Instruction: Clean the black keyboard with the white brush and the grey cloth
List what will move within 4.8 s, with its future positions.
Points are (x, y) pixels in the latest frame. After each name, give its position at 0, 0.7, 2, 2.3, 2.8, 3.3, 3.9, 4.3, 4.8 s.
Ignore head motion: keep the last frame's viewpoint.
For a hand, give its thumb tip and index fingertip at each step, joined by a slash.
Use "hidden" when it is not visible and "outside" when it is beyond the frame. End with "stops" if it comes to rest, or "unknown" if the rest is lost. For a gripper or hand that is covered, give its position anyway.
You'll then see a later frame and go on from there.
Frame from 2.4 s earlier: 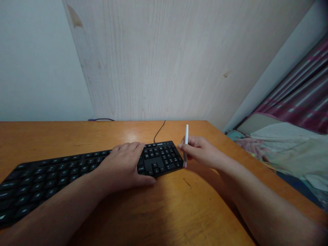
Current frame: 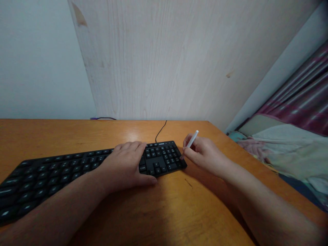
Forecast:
white-handled brush: (189, 145) (183, 149) (182, 146) (185, 144) (192, 140) (180, 144) (186, 142) (188, 138) (178, 144)
right hand: (185, 150)/(185, 153) (179, 155)/(179, 155) (178, 151)/(178, 151) (181, 149)/(181, 151) (187, 144)/(188, 147) (174, 146)/(176, 148) (181, 146)/(182, 147) (181, 139)/(184, 142) (173, 145)/(174, 146)

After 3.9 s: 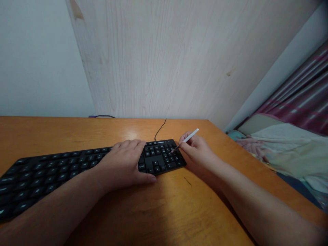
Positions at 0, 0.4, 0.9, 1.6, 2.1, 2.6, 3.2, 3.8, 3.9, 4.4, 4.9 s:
white-handled brush: (185, 141) (188, 137) (178, 142) (187, 137) (188, 136) (174, 145) (175, 148) (178, 155) stops
right hand: (180, 144)/(181, 145) (181, 137)/(183, 140) (172, 143)/(174, 145) (182, 139)/(183, 142) (180, 135)/(181, 138) (169, 148)/(166, 146) (169, 150)/(168, 152) (172, 159)/(172, 162) (171, 155)/(171, 158) (171, 159)/(171, 163) (169, 159)/(169, 163)

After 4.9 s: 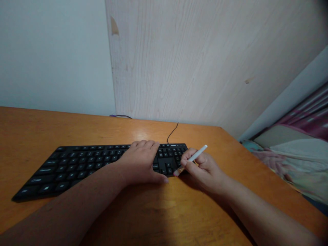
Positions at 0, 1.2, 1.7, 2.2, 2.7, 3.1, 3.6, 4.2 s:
white-handled brush: (191, 159) (189, 159) (188, 164) (185, 167) (186, 163) (192, 158) (190, 159) (190, 154)
right hand: (183, 162)/(183, 166) (180, 161)/(181, 166) (178, 165)/(178, 171) (176, 171)/(175, 174) (178, 166)/(177, 169) (183, 160)/(184, 165) (182, 160)/(182, 164) (183, 155)/(181, 157)

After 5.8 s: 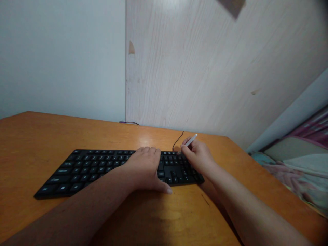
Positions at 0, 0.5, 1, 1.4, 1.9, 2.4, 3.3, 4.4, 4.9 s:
white-handled brush: (188, 143) (178, 148) (189, 142) (177, 148) (187, 143) (182, 148) (178, 152) (182, 148) (184, 149)
right hand: (182, 146)/(182, 149) (172, 149)/(173, 152) (184, 145)/(184, 147) (171, 149)/(172, 152) (180, 144)/(180, 147) (176, 149)/(177, 152) (172, 153)/(174, 155) (175, 150)/(177, 152) (179, 152)/(180, 154)

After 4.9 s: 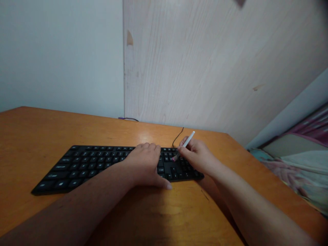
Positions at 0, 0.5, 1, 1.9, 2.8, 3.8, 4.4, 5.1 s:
white-handled brush: (184, 146) (189, 139) (189, 142) (188, 144) (183, 148) (187, 144) (191, 139) (188, 136)
left hand: (171, 188)/(160, 156) (171, 189)/(160, 156) (171, 189)/(161, 156) (171, 189)/(160, 156) (171, 188)/(160, 156) (171, 189)/(160, 156) (180, 147)/(177, 159) (176, 138)/(168, 154)
right hand: (179, 148)/(180, 151) (183, 142)/(182, 146) (184, 144)/(183, 148) (182, 146)/(182, 150) (178, 150)/(178, 152) (181, 147)/(180, 149) (184, 140)/(184, 142) (185, 133)/(182, 137)

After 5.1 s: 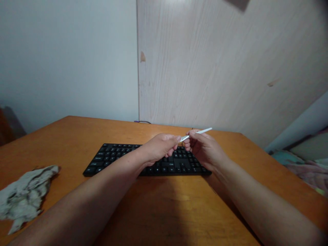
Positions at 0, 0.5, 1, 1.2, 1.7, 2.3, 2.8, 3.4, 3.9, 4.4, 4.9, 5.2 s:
white-handled brush: (194, 135) (193, 135) (193, 137) (190, 137) (178, 152) (170, 150) (187, 139) (186, 142) (184, 144) (184, 145) (187, 140) (185, 143)
left hand: (183, 137)/(176, 151) (179, 140)/(175, 150) (184, 143)/(181, 150) (182, 148)/(178, 151) (165, 165)/(160, 178) (157, 164)/(158, 175) (152, 163)/(149, 166) (159, 174)/(149, 151) stops
right hand: (190, 132)/(189, 136) (191, 133)/(188, 137) (188, 134)/(186, 140) (185, 134)/(183, 142) (170, 152)/(169, 158) (164, 151)/(164, 156) (182, 136)/(183, 140) (180, 143)/(180, 146) (180, 146)/(180, 148) (179, 148)/(180, 150) (181, 144)/(181, 145) (181, 146)/(180, 148)

